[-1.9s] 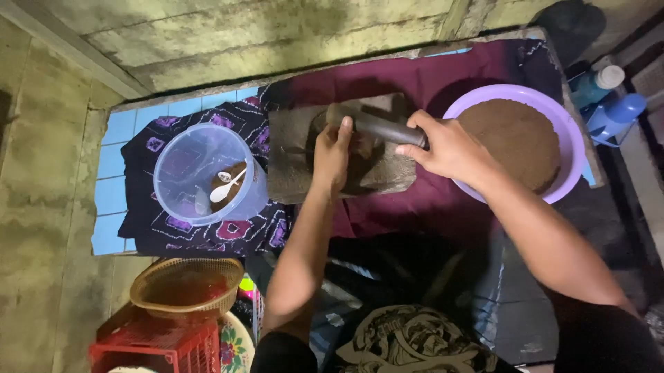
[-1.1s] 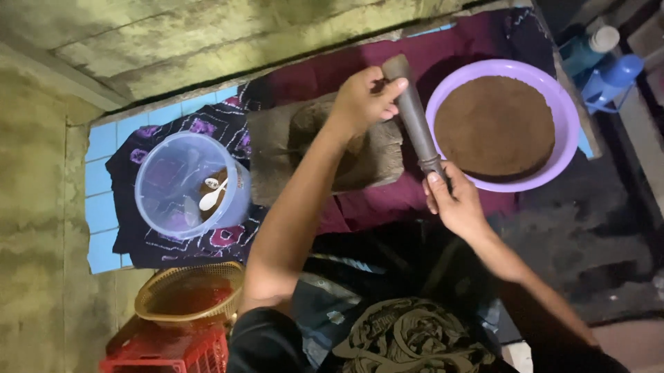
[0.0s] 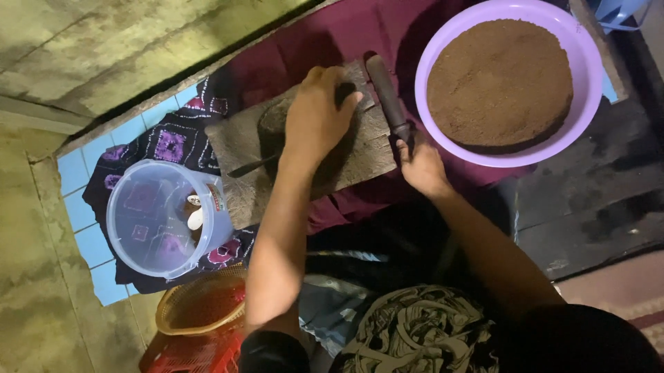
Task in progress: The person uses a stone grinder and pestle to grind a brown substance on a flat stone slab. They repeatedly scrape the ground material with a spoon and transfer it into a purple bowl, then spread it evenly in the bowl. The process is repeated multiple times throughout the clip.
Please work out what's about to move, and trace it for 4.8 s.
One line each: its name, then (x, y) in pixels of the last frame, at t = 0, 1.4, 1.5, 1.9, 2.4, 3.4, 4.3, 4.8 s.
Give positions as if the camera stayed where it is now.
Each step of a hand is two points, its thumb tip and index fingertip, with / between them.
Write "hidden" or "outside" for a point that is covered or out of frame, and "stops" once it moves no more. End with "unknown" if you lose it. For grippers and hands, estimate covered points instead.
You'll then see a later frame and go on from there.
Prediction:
dark stone pestle: (389, 100) (382, 123) (382, 123) (382, 123) hidden hidden hidden hidden
metal spoon: (259, 163) (259, 163) (259, 163) (295, 146) hidden hidden hidden (323, 138)
left hand: (357, 95)/(344, 78) (256, 170)/(238, 161) (250, 170)/(232, 178) (287, 155)/(276, 154) (266, 139)/(237, 118) (240, 142)/(233, 119) stops
right hand: (402, 143)/(412, 138) (412, 175)/(424, 144) (411, 187)/(419, 168) (292, 170)/(286, 149) (316, 122)/(323, 128) (303, 129)/(307, 131) (312, 118)/(323, 128) (312, 136)/(317, 144)

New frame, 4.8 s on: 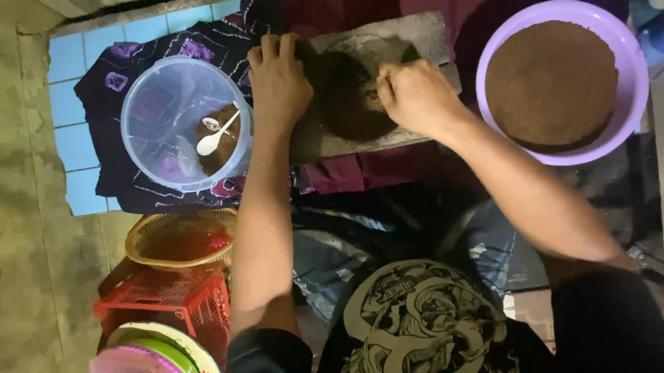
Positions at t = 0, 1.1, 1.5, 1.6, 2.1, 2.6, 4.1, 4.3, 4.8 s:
metal spoon: (373, 93) (380, 83) (382, 80) (390, 77) hidden hidden hidden (383, 125) (391, 114)
left hand: (293, 67)/(296, 41) (293, 67)/(294, 40) (292, 68)/(296, 44) (294, 69)/(297, 42) (295, 65)/(297, 40) (323, 75)/(294, 49) (327, 98)/(299, 72) stops
right hand: (383, 80)/(381, 91) (361, 109)/(351, 116) (382, 81)/(373, 78) (394, 66)/(398, 74) (394, 83)/(382, 93) (395, 100)/(376, 104) (397, 131)/(402, 137) (388, 115)/(388, 118) (388, 115)/(398, 128)

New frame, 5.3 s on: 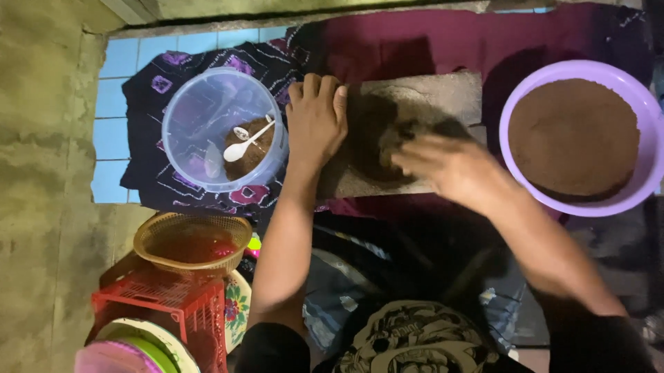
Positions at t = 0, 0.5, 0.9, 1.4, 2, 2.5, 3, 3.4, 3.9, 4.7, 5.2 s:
metal spoon: (411, 139) (381, 134) (380, 140) (389, 139) (430, 135) (425, 136) (396, 136) (408, 134) (401, 116) (402, 131) (414, 126)
left hand: (342, 89)/(337, 91) (320, 84)/(338, 83) (320, 85)/(339, 85) (351, 100)/(335, 86) (351, 100)/(333, 87) (350, 100)/(333, 87) (350, 102)/(332, 88) (358, 111)/(330, 89) stops
right hand: (415, 172)/(403, 167) (420, 142)/(393, 144) (427, 140)/(399, 142) (405, 147)/(386, 146) (466, 150)/(423, 152) (466, 147)/(423, 150) (408, 150)/(392, 149) (414, 129)/(408, 130) (410, 129)/(402, 120) (397, 139)/(400, 123) (440, 136)/(432, 158)

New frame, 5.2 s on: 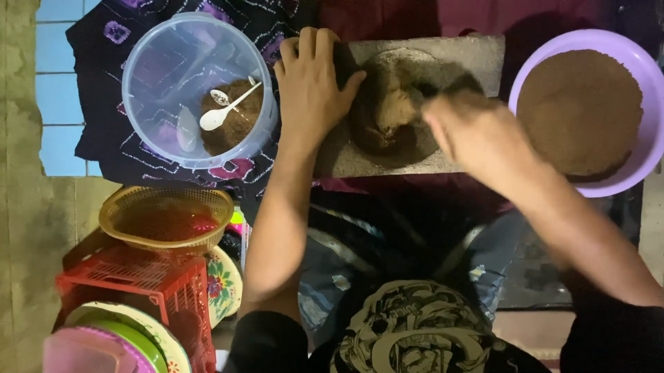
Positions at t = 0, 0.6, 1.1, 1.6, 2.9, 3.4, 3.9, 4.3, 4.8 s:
metal spoon: (427, 98) (436, 132) (415, 128) (420, 144) (384, 105) (396, 120) (408, 135) (417, 147) (430, 115)
left hand: (362, 75)/(332, 47) (363, 74)/(332, 46) (363, 74)/(333, 47) (364, 73)/(335, 48) (358, 66)/(336, 45) (352, 53)/(336, 43) stops
right hand: (456, 111)/(446, 136) (442, 134)/(444, 135) (404, 126)/(401, 134) (414, 133)/(411, 143) (399, 128)/(382, 118) (413, 141)/(377, 139) (414, 104)/(438, 134) (426, 165)/(414, 162) (416, 124)/(413, 120)

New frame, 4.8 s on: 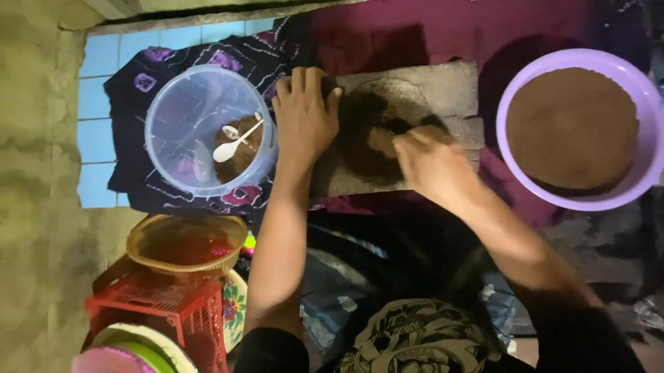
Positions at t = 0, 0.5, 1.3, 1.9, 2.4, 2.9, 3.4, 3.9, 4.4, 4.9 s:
metal spoon: (409, 140) (418, 108) (416, 109) (426, 97) (432, 95) (476, 82) (572, 85) outside outside (613, 156)
left hand: (338, 92)/(324, 81) (340, 85)/(324, 76) (336, 76)/(326, 65) (293, 95)/(313, 63) (322, 98)/(341, 75) (371, 81)/(414, 52) (447, 74)/(499, 46) (529, 80)/(589, 63) (582, 86)/(602, 84) (565, 106)/(582, 96)
right hand: (400, 148)/(399, 144) (431, 112)/(420, 112) (436, 100)/(423, 101) (444, 91)/(438, 88) (448, 81)/(444, 86) (499, 58)/(492, 68) (598, 61)/(587, 73) outside outside (643, 159)/(636, 159)

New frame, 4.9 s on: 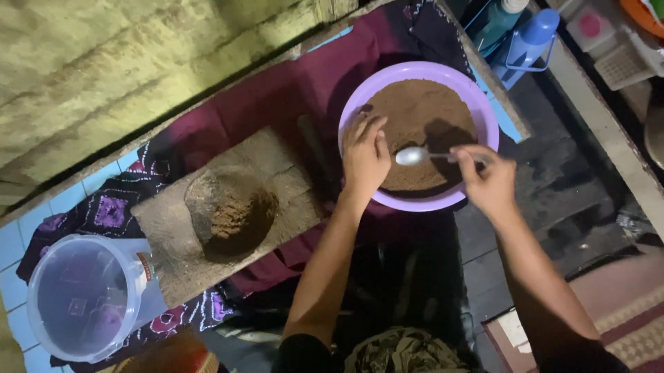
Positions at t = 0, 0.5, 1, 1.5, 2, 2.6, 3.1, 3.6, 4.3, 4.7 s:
metal spoon: (438, 155) (434, 147) (459, 130) (486, 114) (477, 104) (439, 180) (447, 141) (460, 130) (230, 195) (224, 238)
left hand: (379, 132)/(385, 119) (369, 129)/(378, 115) (368, 131)/(376, 115) (367, 134)/(376, 118) (367, 136)/(377, 118) (364, 137)/(374, 120) (363, 137)/(373, 121) (367, 134)/(375, 113) (170, 202)/(153, 185) (189, 212)/(169, 193)
right hand: (459, 150)/(456, 151) (452, 137)/(444, 143) (494, 128)/(484, 130) (520, 112)/(507, 117) (491, 99)/(498, 108) (461, 182)/(461, 182) (478, 140)/(470, 149) (495, 141)/(487, 138) (249, 192)/(235, 196) (231, 242)/(231, 239)

